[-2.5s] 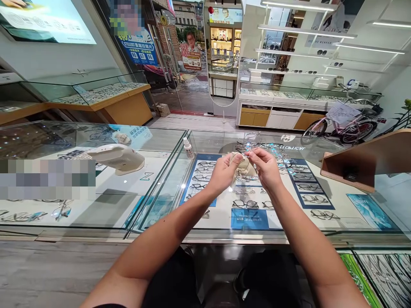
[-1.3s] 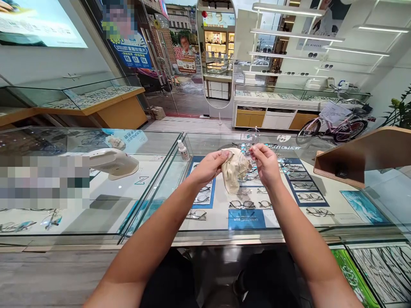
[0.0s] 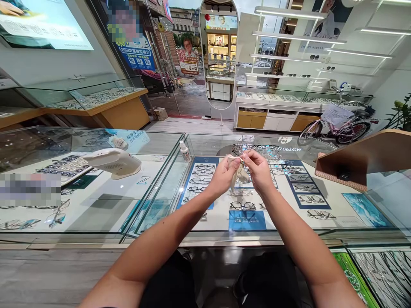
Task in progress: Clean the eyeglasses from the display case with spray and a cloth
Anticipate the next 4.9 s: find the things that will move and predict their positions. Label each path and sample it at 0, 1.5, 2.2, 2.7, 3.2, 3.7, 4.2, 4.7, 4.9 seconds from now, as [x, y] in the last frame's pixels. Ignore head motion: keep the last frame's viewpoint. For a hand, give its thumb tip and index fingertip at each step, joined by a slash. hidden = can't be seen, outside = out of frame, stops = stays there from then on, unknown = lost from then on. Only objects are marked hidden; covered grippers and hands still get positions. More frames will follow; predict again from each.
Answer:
thin metal-framed eyeglasses: [243, 160] [242, 167] [233, 150] [247, 90] [250, 76] [242, 80] [242, 79] [242, 93] [245, 107]
cream cleaning cloth: [239, 172] [181, 180] [181, 180] hidden hidden hidden hidden hidden hidden
left hand: [242, 160]/[239, 164] [241, 169]/[234, 142] [229, 150]/[217, 135] [238, 85]/[205, 55] [238, 89]/[202, 49] [232, 90]/[204, 58] [232, 92]/[203, 64] [240, 102]/[224, 70] [243, 118]/[239, 82]
right hand: [244, 155]/[244, 160] [248, 160]/[249, 167] [249, 158]/[245, 145] [256, 95]/[278, 79] [263, 95]/[293, 59] [248, 98]/[278, 64] [252, 96]/[276, 71] [252, 99]/[260, 82] [253, 108]/[251, 120]

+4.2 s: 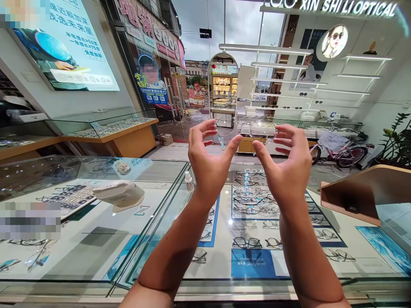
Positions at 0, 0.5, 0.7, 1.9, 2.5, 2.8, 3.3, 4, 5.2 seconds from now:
thin metal-framed eyeglasses: [247, 131] [248, 140] [250, 150] [247, 165] [250, 160] [249, 160] [247, 158] [247, 152] [243, 148]
cream cleaning cloth: hidden hidden hidden [200, 208] [216, 185] [231, 184] [239, 180] [256, 181] [230, 176]
left hand: [239, 139]/[216, 121] [246, 147]/[232, 123] [249, 160]/[244, 132] [206, 200]/[200, 202] [206, 162]/[214, 167] [224, 176]/[229, 166] [226, 165]/[238, 158] [248, 155]/[246, 153] [242, 150]/[246, 152]
right hand: [256, 145]/[274, 125] [256, 147]/[261, 131] [257, 152]/[256, 160] [249, 160]/[249, 162] [250, 157]/[250, 159] [252, 155]/[252, 158] [247, 154]/[246, 158] [245, 148]/[245, 152] [244, 144]/[243, 150]

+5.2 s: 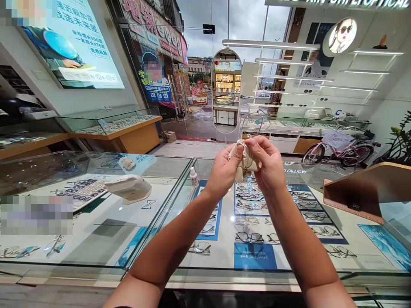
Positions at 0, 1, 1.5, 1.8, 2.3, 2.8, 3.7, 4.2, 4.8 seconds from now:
thin metal-framed eyeglasses: [248, 144] [253, 146] [259, 148] [253, 154] [250, 158] [239, 136] stops
cream cleaning cloth: [245, 162] [241, 158] [212, 180] [216, 193] stops
left hand: [247, 145]/[251, 148] [238, 141]/[246, 144] [212, 176]/[212, 179] [222, 166]/[219, 150] [248, 164]/[240, 138] [228, 139]/[206, 120] [235, 141]/[214, 123] [234, 141]/[212, 127] [237, 144]/[213, 131]
right hand: [250, 140]/[248, 145] [257, 137]/[254, 140] [262, 138]/[260, 145] [256, 147]/[255, 153] [252, 154]/[253, 161] [250, 147]/[270, 121] [248, 142]/[266, 130] [250, 142]/[267, 129] [248, 143]/[266, 133]

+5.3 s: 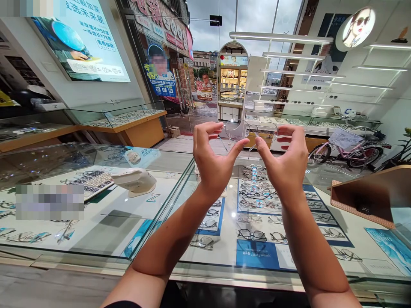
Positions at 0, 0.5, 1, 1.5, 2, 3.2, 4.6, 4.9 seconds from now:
thin metal-framed eyeglasses: [252, 130] [253, 130] [253, 130] [252, 132] [253, 133] [253, 133] [246, 123] [256, 141]
left hand: [249, 140]/[224, 126] [248, 140]/[225, 125] [248, 140]/[225, 126] [250, 141]/[226, 127] [250, 141]/[226, 127] [246, 145]/[225, 123] [236, 134]/[213, 113] [253, 151]/[240, 124]
right hand: [259, 139]/[277, 129] [260, 138]/[283, 127] [260, 138]/[282, 126] [260, 139]/[278, 131] [260, 138]/[277, 131] [266, 141]/[281, 122] [260, 141]/[277, 113] [266, 143]/[261, 142]

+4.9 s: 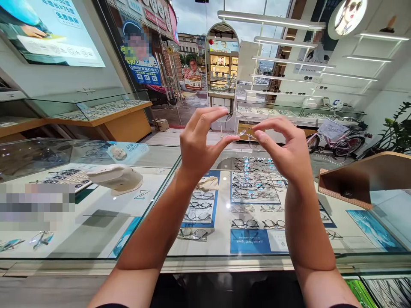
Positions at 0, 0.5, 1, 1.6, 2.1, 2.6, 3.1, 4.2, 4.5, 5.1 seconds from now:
thin metal-framed eyeglasses: [245, 131] [252, 141] [270, 167] [297, 225] [312, 266] [297, 253] [306, 225] [291, 187] [291, 179] [295, 173]
left hand: [242, 143]/[227, 112] [252, 154]/[237, 112] [268, 170]/[259, 136] [260, 203]/[270, 204] [265, 217]/[285, 214] [290, 245]/[280, 231] [306, 225]/[301, 225] [285, 195]/[285, 194] [286, 186]/[285, 185] [291, 179]/[290, 179]
right hand: [256, 133]/[251, 132] [259, 148]/[260, 153] [276, 173]/[276, 176] [313, 232]/[307, 227] [329, 280]/[320, 273] [308, 255]/[302, 250] [309, 229]/[301, 224] [294, 222]/[301, 237] [292, 221]/[304, 240] [290, 225]/[303, 241]

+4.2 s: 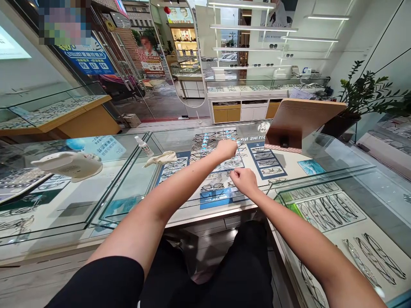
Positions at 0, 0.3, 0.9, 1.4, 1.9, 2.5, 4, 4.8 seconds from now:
thin metal-framed eyeglasses: [236, 149] [236, 142] [237, 136] [187, 126] [167, 134] [172, 138] stops
left hand: [232, 156]/[233, 155] [232, 149]/[234, 149] [234, 142]/[234, 142] [185, 128]/[186, 131] [163, 135]/[168, 138] [169, 142]/[173, 144] [169, 142]/[171, 145] [172, 143]/[174, 146]
right hand: [233, 172]/[237, 181] [232, 173]/[239, 182] [228, 175]/[237, 183] [229, 173]/[229, 173] [172, 135]/[175, 135] [175, 144]/[177, 147] [186, 135]/[187, 129] [176, 143]/[173, 138]

